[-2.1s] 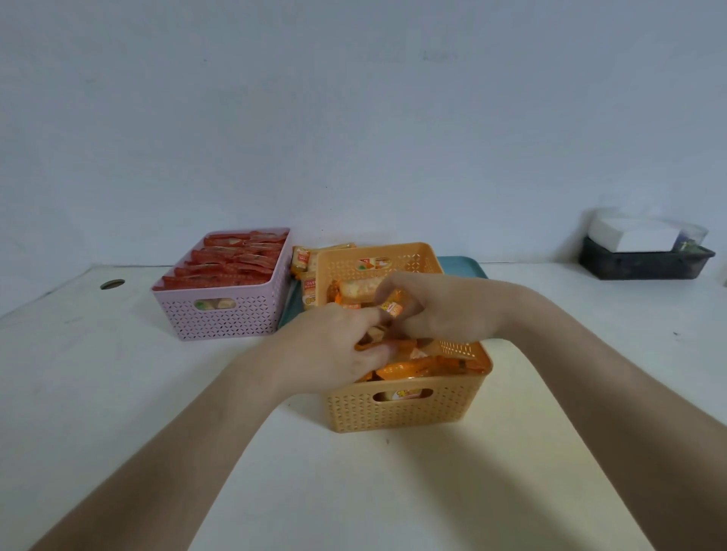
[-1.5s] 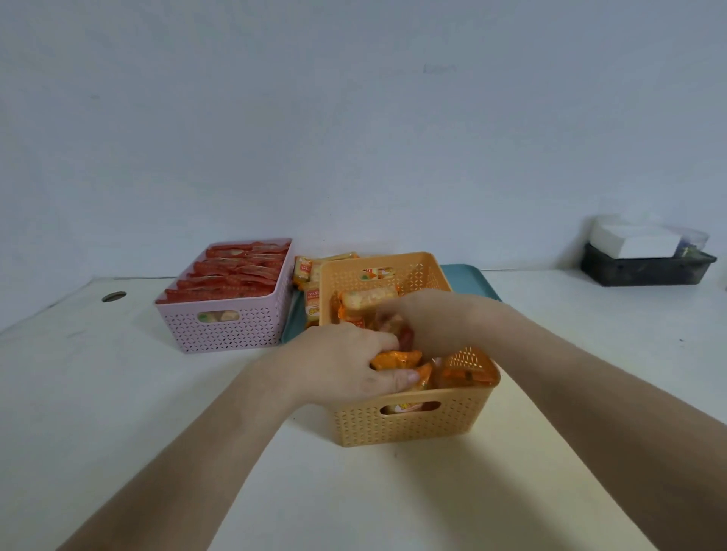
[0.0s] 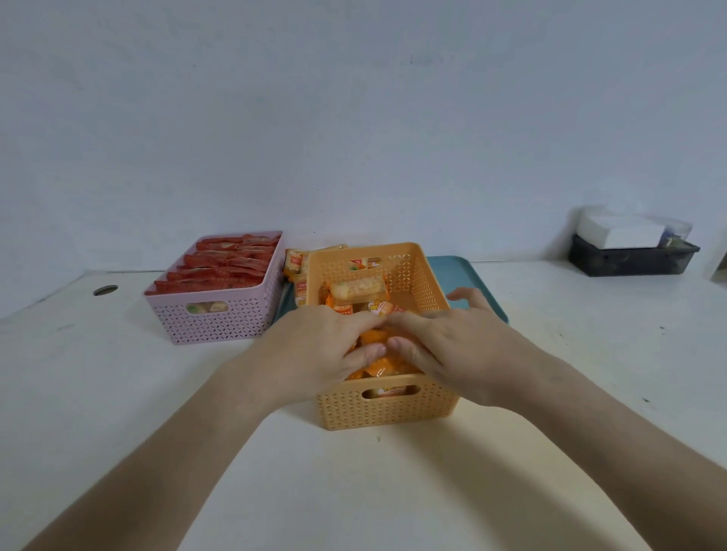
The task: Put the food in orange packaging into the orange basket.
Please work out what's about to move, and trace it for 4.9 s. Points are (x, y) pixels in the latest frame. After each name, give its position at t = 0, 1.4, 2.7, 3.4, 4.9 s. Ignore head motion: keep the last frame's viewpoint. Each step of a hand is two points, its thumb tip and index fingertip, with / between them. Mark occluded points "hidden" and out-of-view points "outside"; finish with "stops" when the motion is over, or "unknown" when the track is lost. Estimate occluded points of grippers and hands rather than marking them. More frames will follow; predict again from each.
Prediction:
orange snack packet: (381, 318) (387, 342) stops
orange snack packet: (357, 290) (340, 278) (335, 336) stops
orange snack packet: hidden (388, 287) (379, 311) stops
large bunch of orange snack packets: (299, 267) (299, 267) (299, 267) (299, 267) (352, 263)
left hand: (392, 340)/(396, 323) (352, 261)/(347, 246) (335, 305)/(357, 307) (413, 339)/(390, 334) (364, 257)/(339, 241)
right hand: (389, 333)/(377, 324) (379, 260)/(397, 275) (377, 273)/(368, 280) (406, 300)/(398, 285) (368, 235)/(373, 254)

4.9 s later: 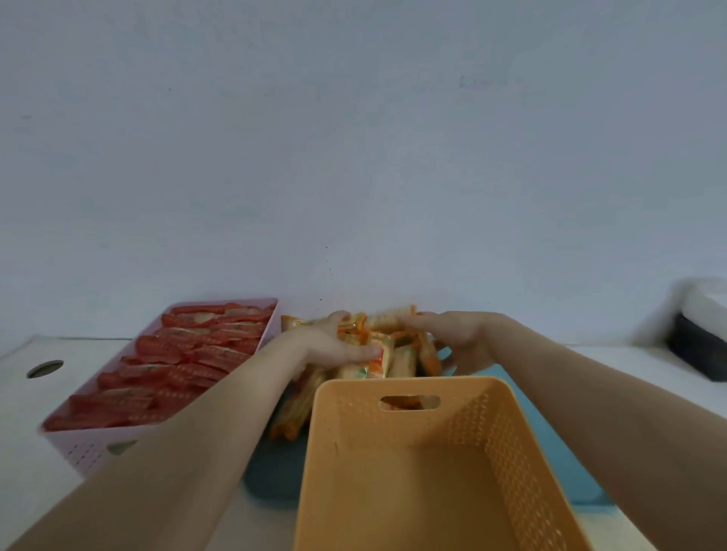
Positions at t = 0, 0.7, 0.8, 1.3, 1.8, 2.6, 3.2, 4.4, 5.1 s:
large bunch of orange snack packets: (369, 347) (404, 263) (416, 241) (450, 351) (424, 508) (424, 508) (424, 508) (424, 508) hidden
small bunch of orange snack packets: hidden hidden hidden hidden hidden (425, 366) (392, 365) outside hidden
left hand: (388, 349)/(352, 313) (410, 268)/(387, 212) (427, 246)/(402, 182) (464, 377)/(466, 306) (353, 444)/(398, 460) (349, 387)/(365, 395) (396, 412)/(410, 375) (421, 474)/(430, 365) outside
right hand: (395, 317)/(399, 337) (402, 247)/(402, 217) (417, 218)/(416, 188) (477, 404)/(477, 311) (495, 400)/(482, 304) (490, 393)/(491, 366) (402, 392)/(390, 328) (506, 467)/(484, 381) outside/(349, 522)

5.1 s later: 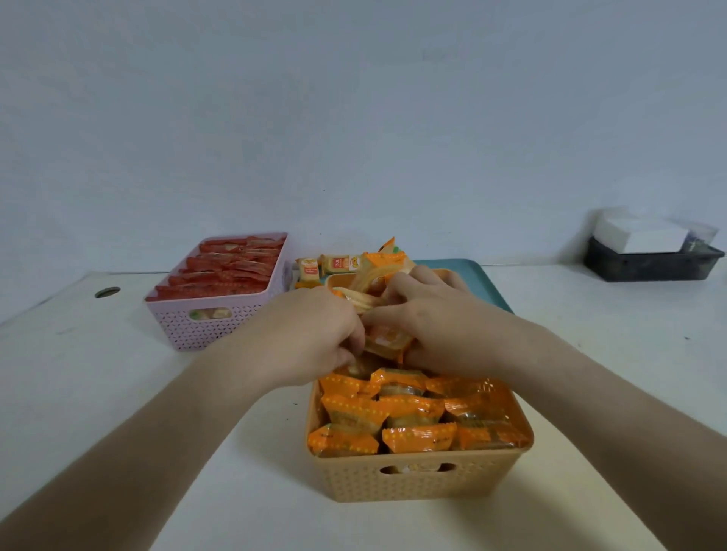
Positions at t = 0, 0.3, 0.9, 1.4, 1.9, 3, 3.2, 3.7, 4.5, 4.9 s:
orange snack packet: (384, 332) (406, 297) (454, 263) stops
orange snack packet: hidden hidden (358, 326) (357, 359) (348, 362) (341, 356) stops
orange snack packet: hidden hidden (405, 346) (402, 341) (398, 360) (393, 349) stops
left hand: (360, 352)/(366, 349) (355, 356)/(379, 336) (376, 303)/(369, 300) (368, 375)/(374, 354) (385, 348)/(357, 355) (401, 339)/(414, 353) (344, 315)/(361, 326) (355, 331)/(356, 332) (348, 319)/(364, 326) (363, 330)/(364, 329)
right hand: (389, 348)/(346, 313) (407, 278)/(398, 260) (394, 343)/(375, 332) (388, 323)/(393, 323) (374, 339)/(387, 337) (437, 312)/(433, 332) (396, 317)/(392, 327) (391, 321)/(386, 327) (363, 325)/(363, 316) (365, 316)/(368, 317)

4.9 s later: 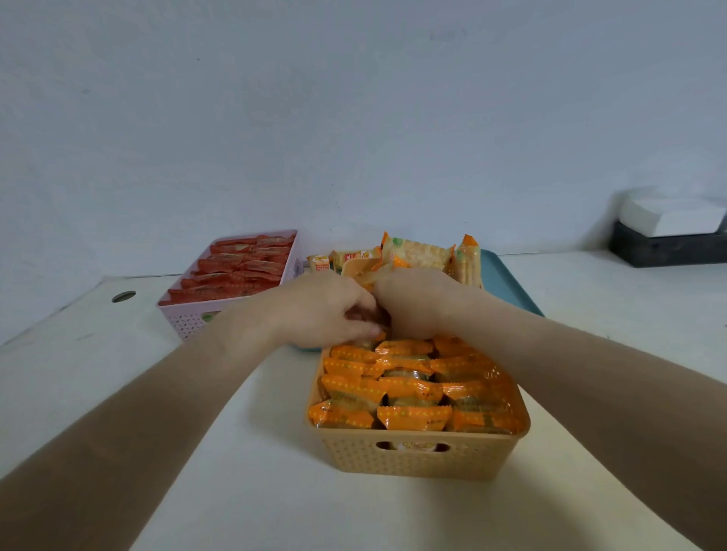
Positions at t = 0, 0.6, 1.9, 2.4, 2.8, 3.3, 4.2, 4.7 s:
orange snack packet: (467, 261) (467, 261) (467, 261) (467, 261) (472, 264) (508, 228) (521, 266) (533, 242)
orange snack packet: hidden hidden (442, 314) (441, 326) (458, 323) stops
left hand: (378, 329)/(379, 328) (386, 331)/(358, 344) (404, 319)/(403, 332) (419, 318)/(416, 332) (455, 297)/(449, 292) (448, 290)/(443, 306) (452, 320)/(449, 311) (440, 301)/(439, 300)
right hand: (379, 314)/(382, 315) (377, 321)/(396, 320) (429, 303)/(456, 307) (454, 311)/(464, 321) (462, 289)/(444, 232) (521, 217)/(513, 223) (533, 252)/(501, 265) (525, 250)/(532, 244)

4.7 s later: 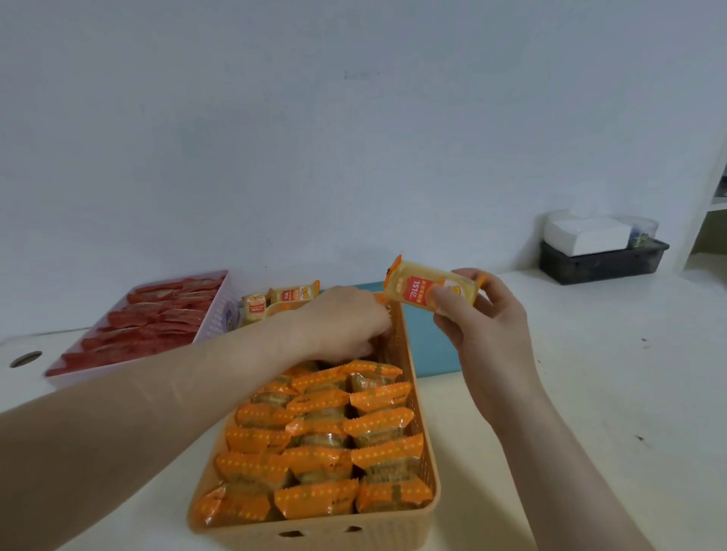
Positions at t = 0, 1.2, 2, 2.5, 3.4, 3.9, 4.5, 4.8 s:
orange snack packet: (429, 289) (348, 341) hidden hidden hidden hidden hidden hidden
orange snack packet: hidden (306, 293) (335, 338) (337, 347) (338, 337) (328, 347) (353, 322) (346, 328)
orange snack packet: hidden hidden hidden hidden hidden (290, 358) (295, 337) (296, 358)
left hand: (369, 341)/(369, 339) (279, 287)/(286, 277) (334, 343)/(357, 299) (319, 338)/(324, 322) (350, 360)/(356, 314) (301, 346)/(307, 342) (298, 321)/(312, 317) (321, 328)/(302, 341)
right hand: (437, 288)/(445, 280) (363, 327)/(375, 345) (361, 364)/(360, 338) (355, 326)/(334, 325) (356, 329)/(356, 341) (304, 384)/(316, 346) (328, 322)/(334, 305) (321, 329)/(345, 337)

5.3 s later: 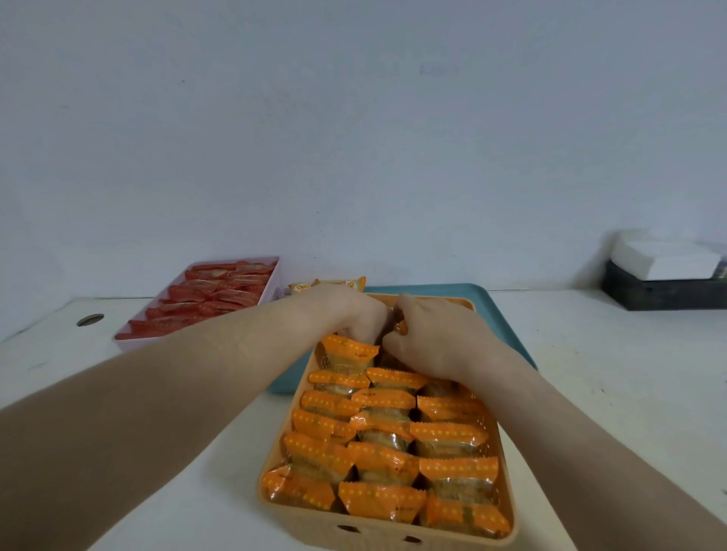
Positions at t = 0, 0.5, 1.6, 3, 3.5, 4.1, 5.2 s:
orange snack packet: (399, 335) (391, 340) (387, 360) stops
orange snack packet: (348, 352) (332, 355) (340, 362) stops
orange snack packet: hidden hidden hidden hidden (380, 310) (357, 332) (357, 359)
left hand: (367, 364)/(377, 346) (375, 329)/(381, 323) (400, 328)/(393, 344) (368, 315)/(368, 323) (374, 283)/(381, 280) (366, 314)/(368, 302) (321, 302)/(326, 274)
right hand: (384, 328)/(394, 319) (378, 335)/(382, 322) (435, 311)/(421, 311) (413, 317)/(424, 334) (396, 296)/(400, 321) (392, 303)/(391, 304) (382, 264)/(383, 254)

